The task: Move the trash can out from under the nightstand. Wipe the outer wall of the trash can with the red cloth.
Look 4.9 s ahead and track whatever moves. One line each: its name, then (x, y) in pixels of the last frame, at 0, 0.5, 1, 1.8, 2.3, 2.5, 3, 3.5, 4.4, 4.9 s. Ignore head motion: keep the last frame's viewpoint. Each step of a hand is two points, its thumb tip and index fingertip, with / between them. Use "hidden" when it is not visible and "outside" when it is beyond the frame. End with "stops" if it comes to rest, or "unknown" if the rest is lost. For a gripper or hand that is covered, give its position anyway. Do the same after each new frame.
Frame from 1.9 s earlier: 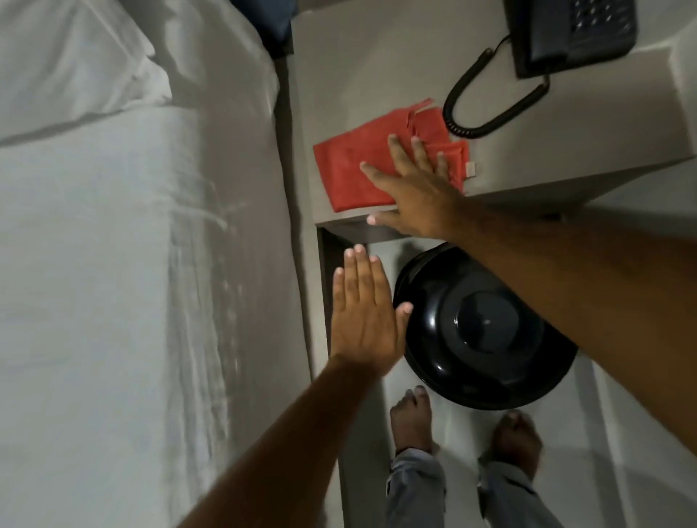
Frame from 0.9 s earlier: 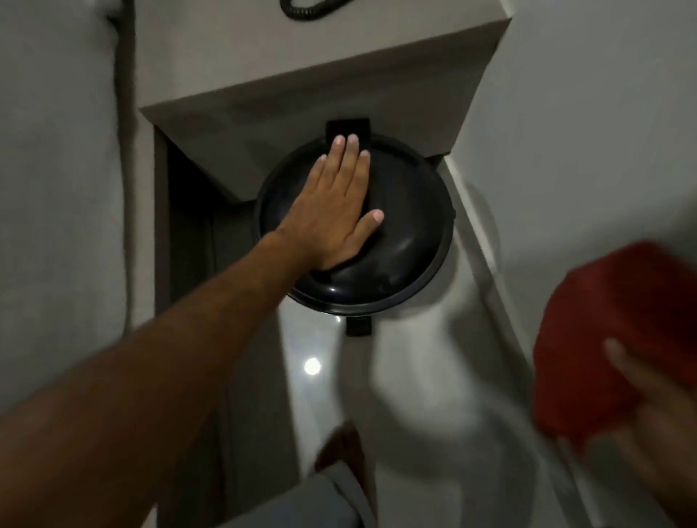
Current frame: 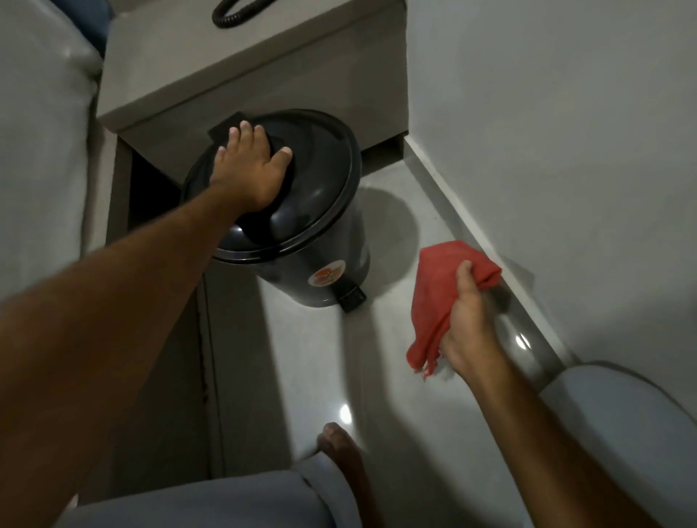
red cloth: (442, 296) (408, 252) (445, 243) (434, 273) (423, 200) (373, 199) (364, 208) (436, 258) (413, 204) (435, 213)
black pedal trash can: (292, 207) (292, 205) (297, 204) (342, 210) (324, 237) (328, 239) (341, 230) (333, 234) (337, 205) (346, 207)
left hand: (284, 149)/(254, 126) (282, 147)/(254, 125) (281, 146)/(256, 122) (366, 263)/(339, 161) (275, 179)/(269, 173) (281, 181)/(278, 168) (293, 161)/(282, 160) (264, 211)/(264, 147) (275, 197)/(253, 148) (280, 201)/(254, 154)
right hand: (463, 257)/(436, 267) (411, 234)/(423, 216) (462, 228)/(459, 219) (454, 255)/(450, 252) (405, 202)/(402, 182) (297, 204)/(318, 155) (301, 218)/(319, 176) (416, 271)/(437, 251) (353, 193)/(370, 164) (378, 197)/(397, 169)

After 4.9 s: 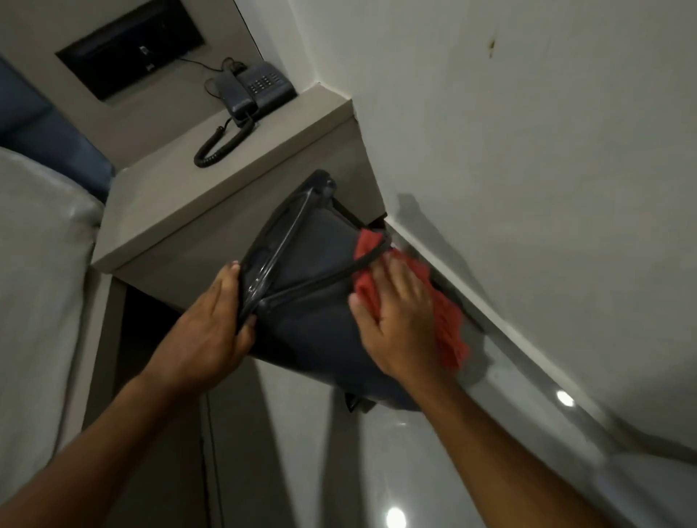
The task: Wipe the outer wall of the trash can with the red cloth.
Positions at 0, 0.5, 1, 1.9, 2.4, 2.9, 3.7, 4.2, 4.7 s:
red cloth: (423, 296) (350, 300) (426, 318) (426, 296) (402, 302) (360, 285) (426, 318) (400, 316) (398, 335)
black pedal trash can: (332, 305) (302, 319) (320, 307) (315, 316) (309, 311) (296, 312) (327, 313) (303, 343) (301, 336)
left hand: (261, 317)/(232, 274) (304, 291)/(260, 256) (244, 318)/(234, 309) (230, 324)/(226, 285) (249, 331)/(201, 260) (245, 339)/(213, 277) (256, 360)/(224, 282) (228, 309)/(196, 280) (231, 378)/(213, 303)
right hand: (359, 292)/(375, 260) (318, 324)/(322, 284) (355, 322)/(365, 291) (424, 297)/(425, 278) (371, 323)/(376, 289) (310, 298)/(303, 257) (389, 265)/(391, 252) (340, 317)/(340, 283) (362, 298)/(367, 268)

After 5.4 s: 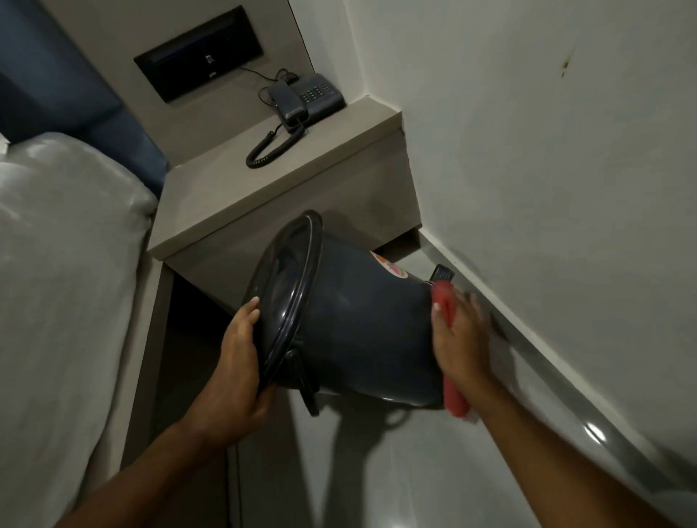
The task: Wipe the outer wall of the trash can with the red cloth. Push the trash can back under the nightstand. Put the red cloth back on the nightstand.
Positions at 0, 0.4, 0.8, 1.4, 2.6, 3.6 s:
red cloth: (448, 343) (417, 301) (355, 297) (431, 381) (177, 117) (164, 141)
black pedal trash can: (348, 321) (341, 316) (353, 314) (333, 309) (263, 250) (263, 250)
left hand: (279, 381)/(261, 302) (271, 377)/(254, 297) (285, 368)/(261, 297) (264, 351)/(297, 297) (113, 128)/(221, 162) (139, 151)/(125, 145)
right hand: (437, 302)/(444, 292) (364, 307)/(375, 266) (282, 298)/(297, 255) (447, 331)/(445, 326) (176, 29)/(196, 72) (180, 124)/(207, 129)

